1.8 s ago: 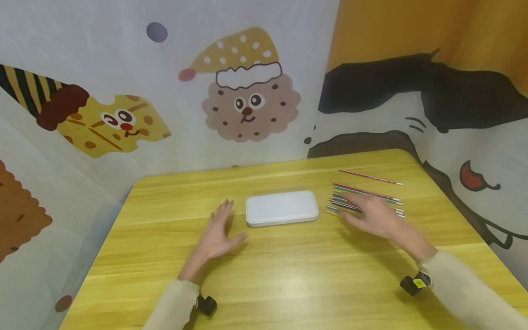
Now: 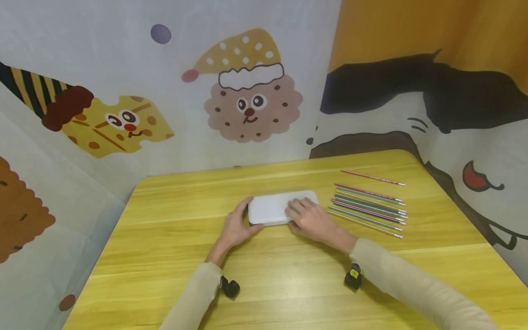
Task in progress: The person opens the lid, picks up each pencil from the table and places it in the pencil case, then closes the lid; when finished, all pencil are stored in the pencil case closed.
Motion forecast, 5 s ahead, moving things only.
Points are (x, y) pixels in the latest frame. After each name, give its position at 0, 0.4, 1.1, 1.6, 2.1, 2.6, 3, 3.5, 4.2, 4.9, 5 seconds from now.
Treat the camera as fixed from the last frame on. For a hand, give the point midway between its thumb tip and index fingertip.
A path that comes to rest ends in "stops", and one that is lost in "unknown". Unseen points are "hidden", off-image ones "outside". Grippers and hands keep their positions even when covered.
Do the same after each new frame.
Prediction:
white pencil case: (283, 208) (283, 207) (284, 207) (284, 207) (283, 207) (284, 207) (285, 206) (284, 201) (284, 198) stops
right hand: (290, 218) (290, 217) (289, 218) (289, 216) (295, 212) (302, 201) (305, 189) (307, 177) (307, 169) (306, 166) (306, 165)

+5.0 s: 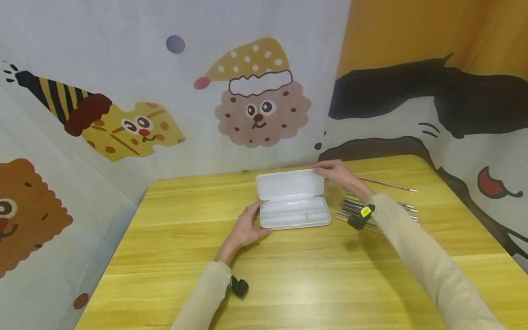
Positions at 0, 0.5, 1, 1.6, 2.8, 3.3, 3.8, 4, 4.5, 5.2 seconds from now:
yellow pencil: (375, 230) (375, 230) (375, 230) (375, 230) (372, 229) (373, 228) (363, 216) (345, 211) (316, 207) (297, 208)
right hand: (314, 169) (313, 167) (316, 169) (356, 190) (394, 239) (393, 239) (381, 223) (365, 216) (337, 208) (316, 207)

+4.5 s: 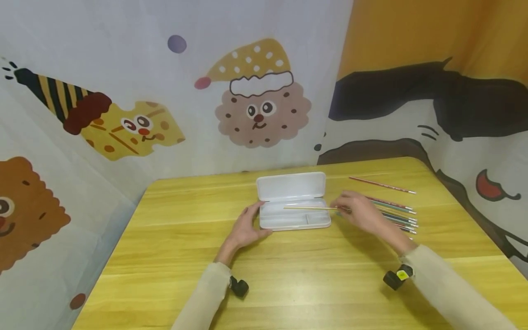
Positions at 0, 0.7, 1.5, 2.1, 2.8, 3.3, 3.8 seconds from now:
yellow pencil: (316, 208) (296, 209) (292, 214) stops
right hand: (337, 209) (316, 208) (310, 212) (350, 207) (389, 231) stops

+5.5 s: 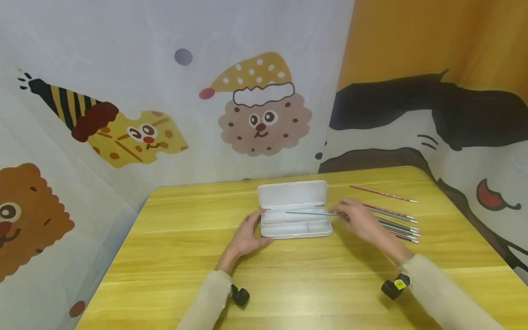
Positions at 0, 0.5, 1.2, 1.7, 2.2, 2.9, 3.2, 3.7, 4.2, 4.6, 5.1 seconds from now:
light teal pencil: (318, 214) (303, 214) (294, 217) (293, 219) (294, 214) stops
dark blue pencil: (380, 230) (380, 230) (380, 230) (380, 230) (380, 230) (380, 230) (380, 230) (380, 230) (378, 229) (364, 221) (339, 215)
right hand: (337, 215) (322, 215) (312, 217) (312, 219) (345, 212) (388, 231) (395, 236) (396, 236) (394, 233) (381, 227) (356, 219)

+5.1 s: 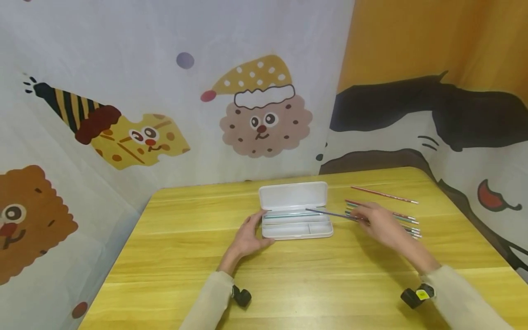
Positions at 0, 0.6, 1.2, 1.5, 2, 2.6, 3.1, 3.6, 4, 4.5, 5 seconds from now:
dark blue pencil: (340, 215) (312, 214) (296, 217) stops
right hand: (357, 219) (330, 217) (314, 217) (311, 218) (312, 219) (359, 218) (387, 231) (392, 234) stops

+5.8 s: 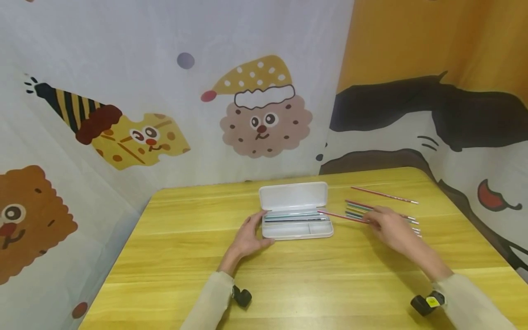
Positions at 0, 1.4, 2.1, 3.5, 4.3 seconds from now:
red striped pencil: (353, 219) (299, 218) (294, 221) stops
right hand: (368, 224) (319, 218) (310, 220) (379, 228) (396, 231)

